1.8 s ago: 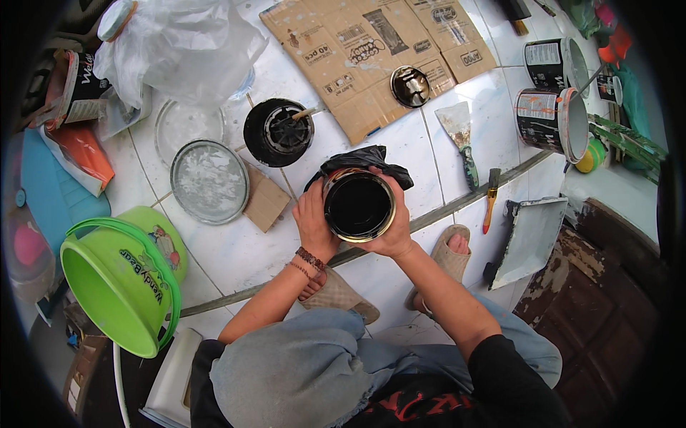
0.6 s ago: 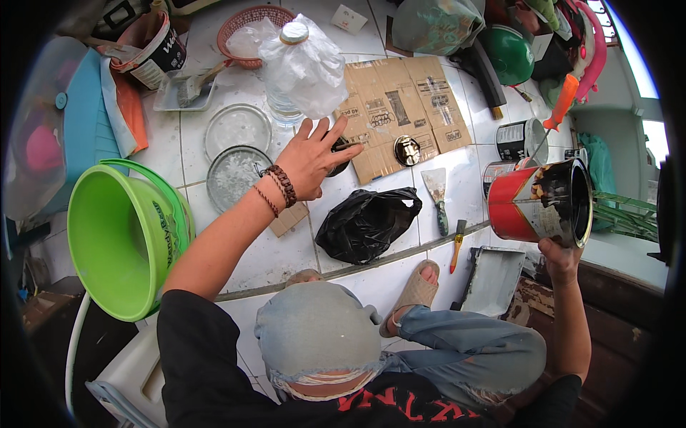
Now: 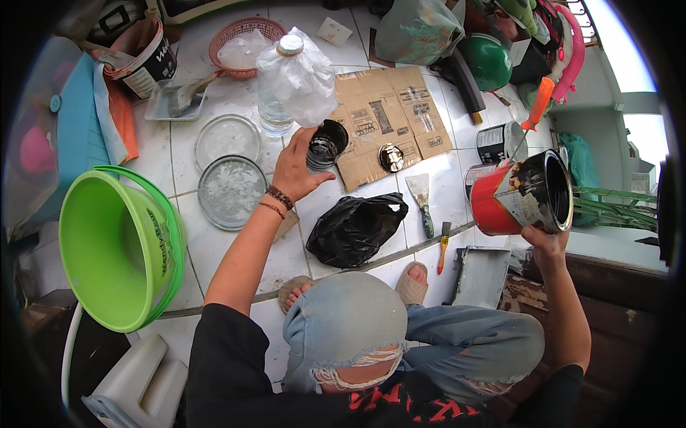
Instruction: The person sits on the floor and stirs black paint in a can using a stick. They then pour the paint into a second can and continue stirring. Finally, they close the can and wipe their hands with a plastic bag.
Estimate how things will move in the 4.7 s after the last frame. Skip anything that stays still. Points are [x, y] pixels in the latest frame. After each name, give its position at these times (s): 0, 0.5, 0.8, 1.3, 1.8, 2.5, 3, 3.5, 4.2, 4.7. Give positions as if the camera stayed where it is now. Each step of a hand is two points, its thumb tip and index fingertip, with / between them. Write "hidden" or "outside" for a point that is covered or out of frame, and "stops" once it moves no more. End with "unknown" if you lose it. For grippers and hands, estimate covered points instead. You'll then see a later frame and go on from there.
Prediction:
red paint can: [521, 197] [491, 155] [467, 128] [437, 109] [432, 104] stops
black cup with stirring stick: [327, 144] [367, 147] [396, 99] [405, 109] [402, 100] [405, 104] stops
left hand: [331, 177]/[316, 128] [347, 174]/[348, 129] [359, 129]/[378, 71] [380, 137]/[382, 92] [377, 128]/[386, 85] [385, 133]/[392, 90] stops
right hand: [525, 231]/[537, 187] [486, 192]/[501, 134] [459, 159]/[473, 105] [431, 137]/[442, 88] [429, 132]/[438, 82] [438, 132]/[443, 82] stops

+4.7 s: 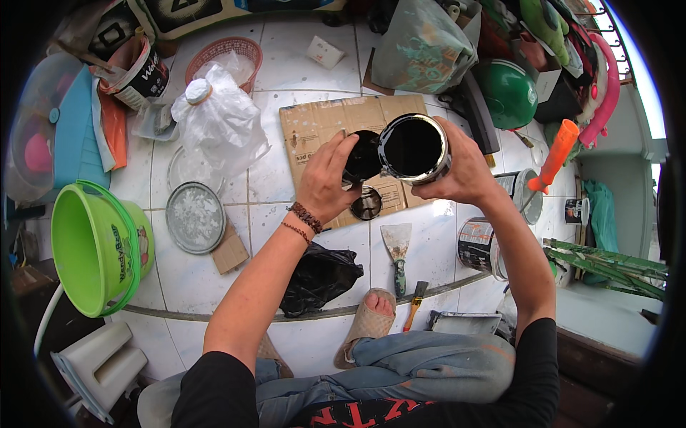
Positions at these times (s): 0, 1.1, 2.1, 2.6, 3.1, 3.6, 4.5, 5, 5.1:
red paint can: [415, 150] [414, 146] [393, 139] [389, 140] [395, 141] [393, 145] [407, 150] [415, 157] [416, 157]
black cup with stirring stick: [362, 156] [361, 155] [349, 152] [344, 151] [348, 151] [345, 150] [352, 146] [355, 144] [353, 139]
left hand: [355, 183]/[355, 135] [357, 182]/[355, 133] [347, 178]/[340, 132] [344, 176]/[334, 134] [348, 176]/[335, 132] [353, 176]/[320, 126] [351, 171]/[332, 128] [355, 168]/[334, 122] [358, 165]/[332, 119]
right hand: [421, 185]/[431, 118] [421, 182]/[428, 112] [405, 172]/[406, 108] [392, 174]/[397, 112] [392, 172]/[398, 115] [388, 173]/[396, 118] [403, 178]/[411, 120] [406, 187]/[421, 128] [408, 187]/[424, 128]

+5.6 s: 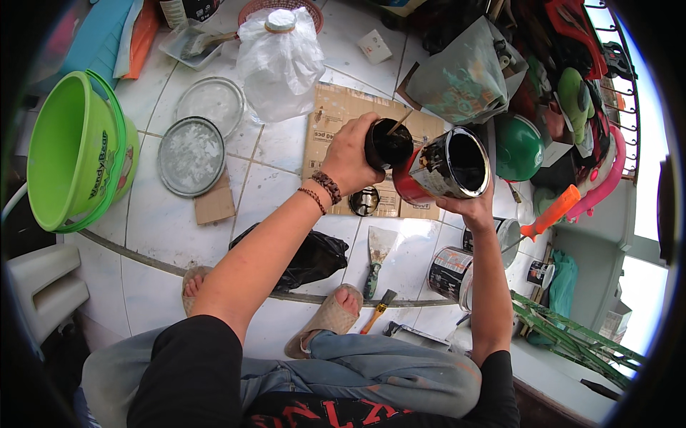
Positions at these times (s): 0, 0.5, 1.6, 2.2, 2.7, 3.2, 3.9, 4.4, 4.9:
red paint can: [443, 168] [441, 172] [446, 171] [450, 168] [449, 172] [453, 175] [453, 179] [449, 187] [446, 187]
black cup with stirring stick: [388, 144] [395, 142] [398, 138] [410, 139] [405, 137] [412, 144] [417, 145] [417, 147] [414, 137]
left hand: [382, 169]/[379, 118] [386, 165]/[385, 114] [389, 163]/[386, 107] [401, 165]/[394, 107] [400, 164]/[388, 105] [417, 170]/[402, 108] [417, 172]/[404, 109] [418, 177]/[410, 112] [411, 171]/[404, 105]
right hand: [436, 204]/[460, 148] [429, 209]/[459, 148] [435, 203]/[464, 150] [430, 197]/[470, 148] [437, 205]/[466, 154] [440, 214]/[469, 157] [440, 216]/[471, 159] [448, 226]/[466, 160] [447, 229]/[465, 160]

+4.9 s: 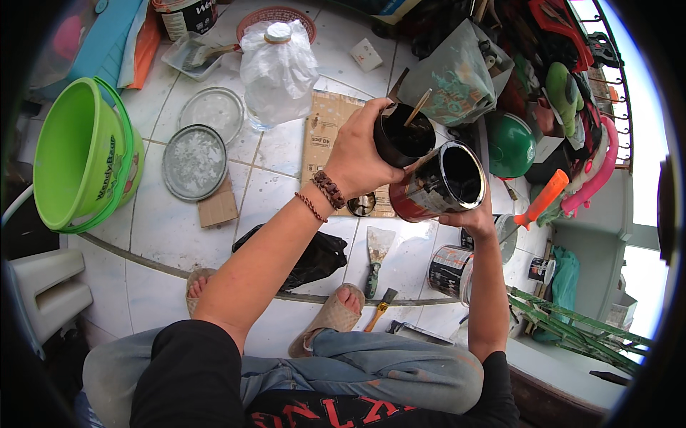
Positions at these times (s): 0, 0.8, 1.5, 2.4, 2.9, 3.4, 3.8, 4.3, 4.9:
red paint can: [438, 182] [435, 164] [399, 149] [396, 154] stops
black cup with stirring stick: [404, 135] [379, 142] [295, 166] [293, 153] [284, 151] stops
left hand: [403, 167]/[393, 106] [381, 175]/[363, 109] [301, 193]/[266, 142] [303, 171]/[258, 137] [295, 172]/[250, 138] [288, 184]/[245, 145] [207, 178]/[225, 162] [209, 192]/[216, 190] [237, 179]/[243, 198]
right hand: [441, 221]/[455, 156] [417, 194]/[454, 152] [378, 155]/[411, 144] [380, 202]/[389, 194] [367, 218]/[371, 212] [372, 217]/[375, 213] [375, 215]/[377, 210] [376, 220]/[377, 214] [364, 228]/[365, 222]

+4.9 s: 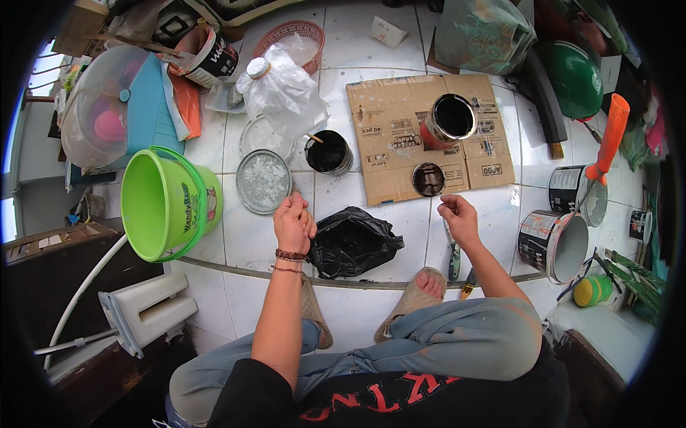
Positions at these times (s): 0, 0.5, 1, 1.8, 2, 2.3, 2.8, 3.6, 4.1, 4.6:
left hand: [296, 190]/[305, 204] [391, 200]/[389, 215] [417, 206]/[410, 197] [430, 170]/[414, 147] [443, 169]/[417, 129] [450, 173]/[429, 118] [450, 169]/[436, 111] [445, 160]/[440, 108] [450, 169]/[427, 125] [463, 169]/[432, 125]
right hand: [440, 207]/[442, 200] [451, 208]/[452, 201] [462, 178]/[483, 155] [448, 160]/[462, 124] [452, 161]/[462, 124] [450, 161]/[461, 123] [448, 161]/[459, 124] stops

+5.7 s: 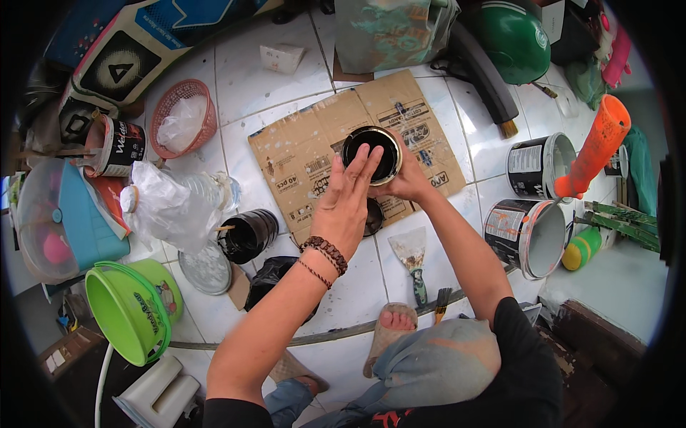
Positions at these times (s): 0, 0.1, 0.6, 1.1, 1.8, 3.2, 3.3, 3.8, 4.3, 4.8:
left hand: [351, 199]/[362, 168] [349, 202]/[360, 168] [353, 208]/[365, 172] [339, 178]/[361, 130] [331, 190]/[337, 149] [319, 197]/[347, 167] [316, 194]/[340, 160] [328, 204]/[341, 166] [348, 201]/[353, 160] [335, 193]/[352, 170]

